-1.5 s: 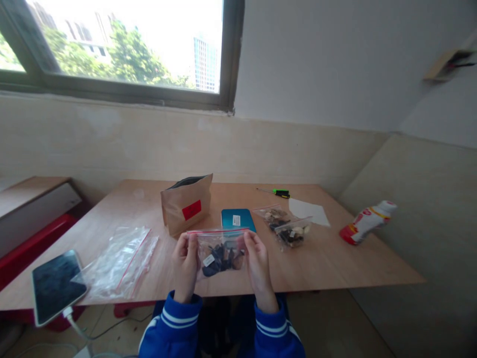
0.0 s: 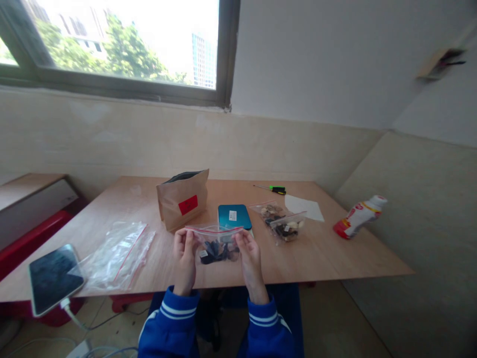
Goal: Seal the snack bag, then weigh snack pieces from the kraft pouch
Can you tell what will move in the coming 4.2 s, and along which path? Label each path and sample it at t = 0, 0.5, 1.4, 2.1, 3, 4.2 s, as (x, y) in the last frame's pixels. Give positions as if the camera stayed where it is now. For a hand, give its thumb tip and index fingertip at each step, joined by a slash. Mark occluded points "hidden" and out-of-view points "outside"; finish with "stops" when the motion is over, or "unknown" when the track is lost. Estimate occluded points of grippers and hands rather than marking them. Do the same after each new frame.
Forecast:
left hand: (192, 231)/(192, 235) (199, 238)/(200, 241) (198, 239)/(200, 241) (203, 240)/(204, 242) (202, 241)/(202, 244) (210, 244)/(208, 247)
right hand: (237, 235)/(236, 233) (238, 233)/(236, 235) (230, 237)/(228, 237) (231, 236)/(227, 238) (224, 242)/(225, 238) (221, 245)/(219, 239)

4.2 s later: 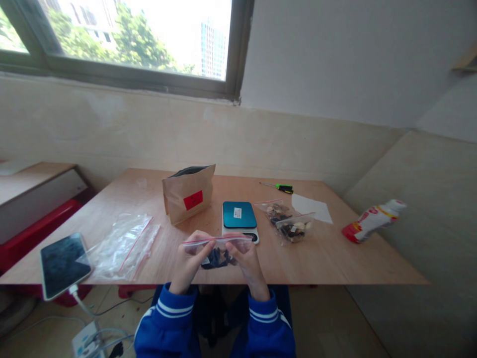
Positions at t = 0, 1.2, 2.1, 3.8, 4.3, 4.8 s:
clear zip bag of dark snacks: (218, 254) (217, 253) (218, 252) (280, 197) (277, 208) (277, 208)
left hand: (214, 241)/(212, 245) (220, 241)/(217, 245) (202, 235)/(206, 241) (168, 226)/(188, 231) (173, 217)/(159, 205) (184, 215)/(166, 201)
right hand: (225, 243)/(224, 237) (222, 239)/(223, 242) (246, 232)/(226, 244) (285, 182)/(289, 185) (270, 180)/(271, 175) (205, 184)/(191, 179)

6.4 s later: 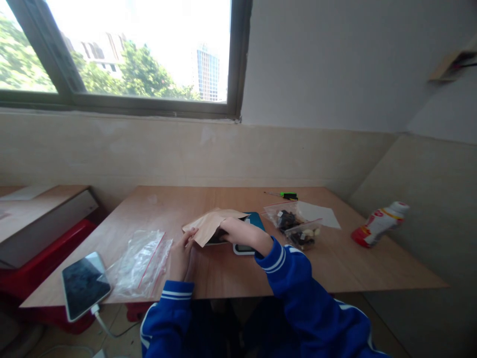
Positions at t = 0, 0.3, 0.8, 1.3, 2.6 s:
kraft pouch with red label: (209, 227) (211, 228) (210, 226) (209, 216) (211, 216)
handful of dried snack pieces: hidden hidden (222, 233) (242, 202) (248, 225)
right hand: (216, 237)/(205, 232) (218, 247)/(206, 237) (227, 235)/(220, 233) (248, 205)/(246, 199) (260, 236)/(252, 229)

